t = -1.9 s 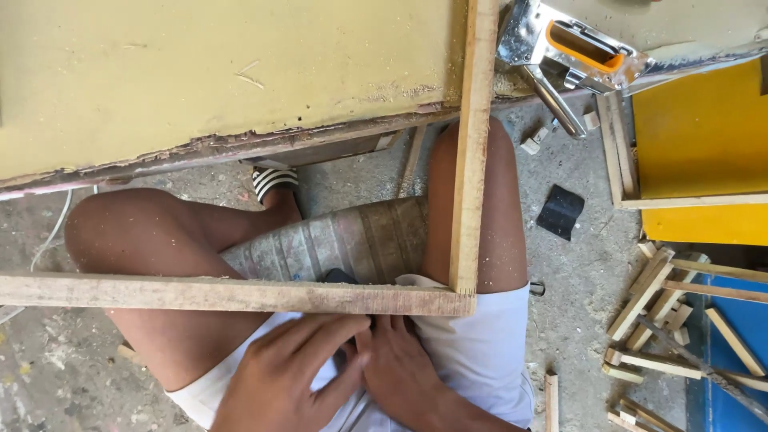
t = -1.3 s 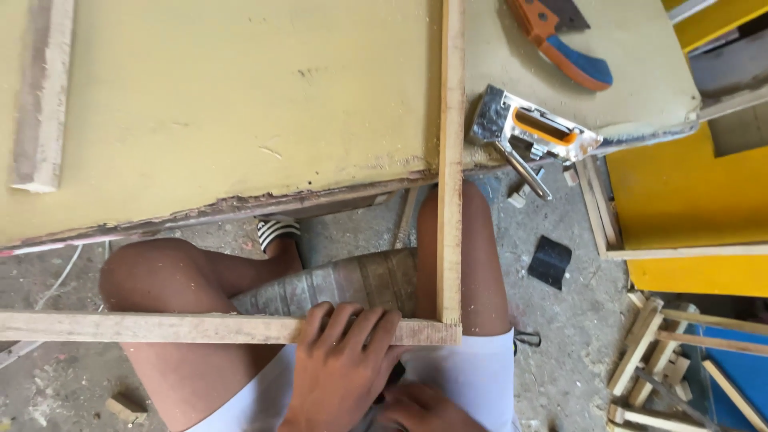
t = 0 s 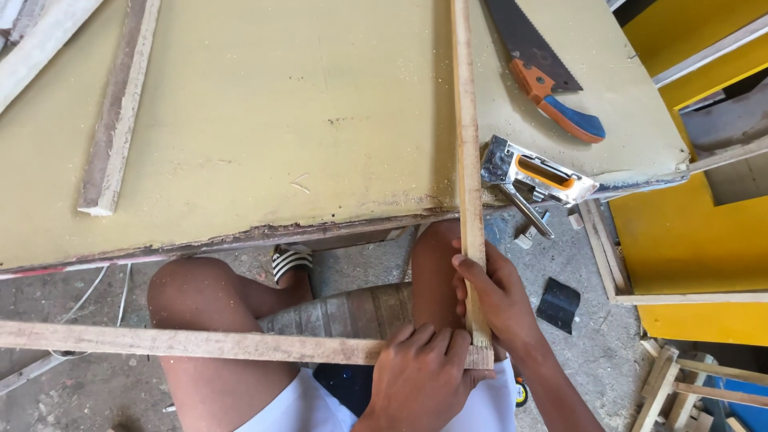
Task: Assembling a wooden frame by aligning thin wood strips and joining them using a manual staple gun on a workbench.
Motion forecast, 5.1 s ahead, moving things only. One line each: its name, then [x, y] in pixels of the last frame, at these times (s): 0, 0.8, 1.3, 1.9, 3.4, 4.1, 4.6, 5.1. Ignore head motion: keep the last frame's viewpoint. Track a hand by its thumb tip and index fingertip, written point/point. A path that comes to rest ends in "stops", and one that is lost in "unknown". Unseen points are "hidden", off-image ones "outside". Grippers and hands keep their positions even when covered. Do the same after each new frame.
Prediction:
L-shaped wooden frame: [240, 346] [248, 353] [240, 360] [243, 356] [289, 358] [257, 371] [296, 352] [326, 336]
left hand: [501, 373]/[452, 354] [501, 375]/[455, 359] [503, 384]/[457, 350] [406, 363]/[403, 358] [471, 350]/[477, 346] [456, 373]/[445, 335] [370, 359]/[345, 338] [384, 347]/[356, 331]
right hand: [458, 257]/[450, 248] [460, 256]/[454, 232] [454, 249]/[450, 217] [462, 253]/[454, 222] [498, 243]/[489, 241] [475, 241]/[473, 256] [501, 218]/[501, 229] [512, 207]/[506, 233]

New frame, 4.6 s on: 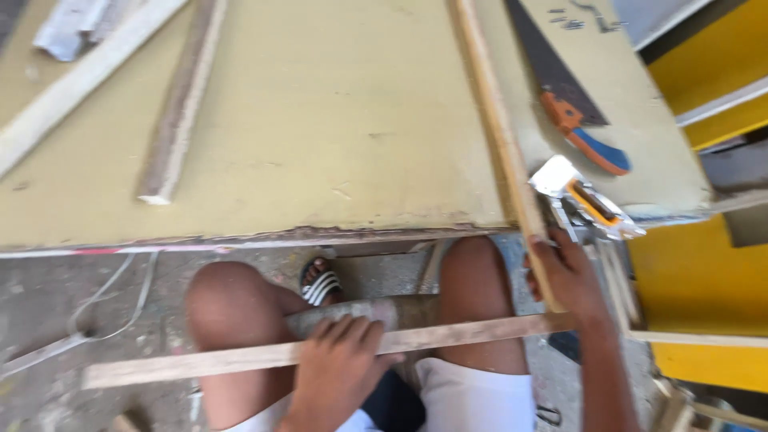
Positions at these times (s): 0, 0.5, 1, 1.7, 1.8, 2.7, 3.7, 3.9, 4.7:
L-shaped wooden frame: [330, 349] [359, 336] [369, 331] [363, 329] [364, 330] [363, 342] [376, 347] stops
dark brown wood strip: [192, 78] [192, 78] [202, 51] [164, 170] [157, 180] [193, 147] [147, 167] [159, 165] [134, 221]
left hand: [400, 362]/[379, 339] [415, 352]/[390, 333] [197, 151]/[143, 145] [157, 254]/[121, 244] [158, 270]/[125, 263] [132, 316]/[153, 323] [181, 295]/[164, 343] [198, 292]/[156, 342] [141, 354]/[155, 341]
right hand: [534, 238]/[532, 249] [545, 229]/[537, 253] [537, 256]/[554, 279] [559, 281]/[558, 291] [560, 280]/[560, 296] [585, 264]/[578, 256] [568, 252]/[574, 249] [562, 264]/[582, 240] [241, 392]/[238, 359]

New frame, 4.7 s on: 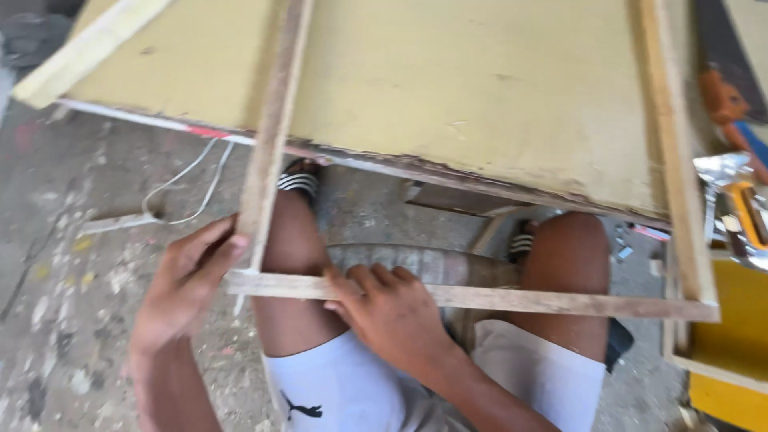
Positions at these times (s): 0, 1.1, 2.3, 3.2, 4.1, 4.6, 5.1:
L-shaped wooden frame: [470, 298] [467, 299] [472, 294] [454, 298] [488, 285] [500, 289] [502, 288]
dark brown wood strip: [278, 102] [268, 117] [279, 83] [282, 123] [300, 103] [316, 95] [290, 89]
pale yellow wood strip: [96, 42] [96, 42] [96, 42] [96, 42] [96, 42] [96, 42] [110, 35]
left hand: [245, 242]/[256, 234] [240, 245]/[241, 226] [286, 144]/[270, 108] [309, 154]/[275, 122] [309, 203]/[295, 180] [317, 208]/[306, 173] [307, 189]/[267, 136]
right hand: [329, 303]/[330, 271] [325, 307]/[326, 284] [338, 303]/[333, 281] [342, 307]/[338, 288] [377, 297]/[371, 278] [382, 305]/[377, 287] [381, 302]/[376, 285]

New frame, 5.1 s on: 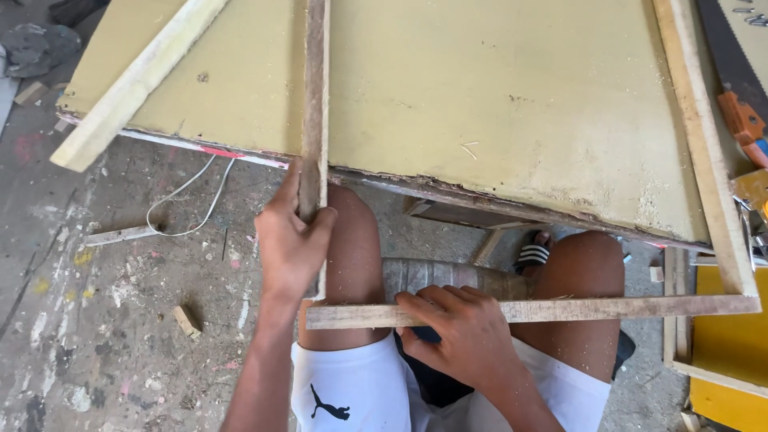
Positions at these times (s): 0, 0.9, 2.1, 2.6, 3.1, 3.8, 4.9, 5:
L-shaped wooden frame: [528, 311] [536, 321] [523, 319] [520, 321] stops
dark brown wood strip: [316, 114] [301, 122] [294, 153] [324, 161] [323, 160] [316, 175] [317, 164] [314, 167]
pale yellow wood strip: [150, 70] [233, 76] [193, 155] stops
left hand: [331, 212]/[292, 159] [313, 239]/[290, 191] [324, 226]/[289, 178] [323, 222]/[314, 195] [337, 232]/[316, 193] [324, 244]/[309, 204] [328, 179]/[305, 165] [330, 185]/[307, 168]
right hand: [407, 324]/[402, 307] [410, 344]/[402, 318] [401, 334]/[409, 314] [404, 337]/[410, 318] [403, 339]/[411, 317] stops

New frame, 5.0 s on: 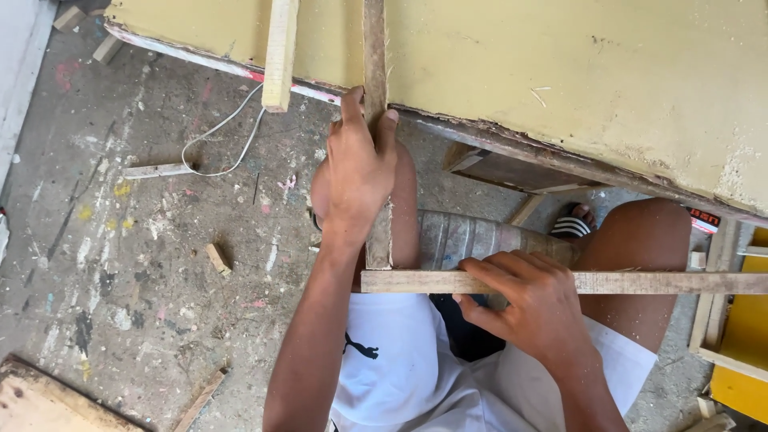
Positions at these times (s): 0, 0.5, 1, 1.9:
left hand: [391, 118]/[367, 98] [390, 131]/[366, 88] [384, 141]/[369, 93] [385, 133]/[362, 93]

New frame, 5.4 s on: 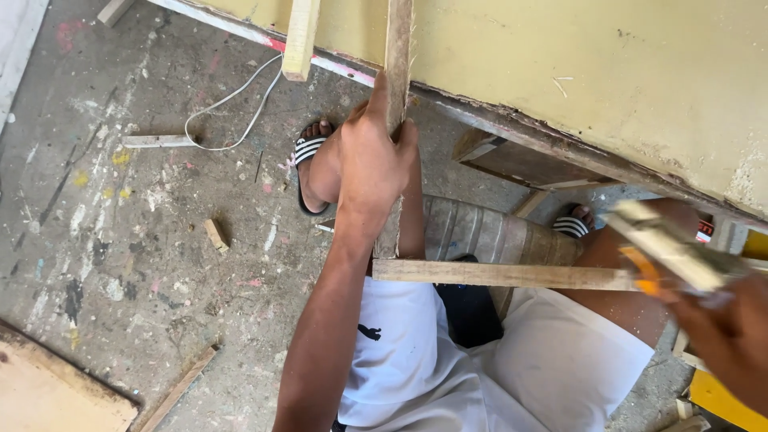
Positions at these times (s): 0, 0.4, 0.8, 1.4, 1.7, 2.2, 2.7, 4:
dark brown wood strip: [396, 90] [393, 86] [392, 92] [394, 100] [395, 99] [395, 104] stops
chrome and orange staple gun: [666, 252] [461, 277] [444, 265] [437, 270] [434, 272] [436, 272] [449, 241] [435, 246]
right hand: [660, 297]/[691, 357] [479, 302]/[487, 279] [469, 290]/[473, 269] [448, 295]/[480, 273] [434, 298]/[467, 266] [446, 289]/[467, 262] [452, 267]/[475, 262] [439, 275]/[488, 270]

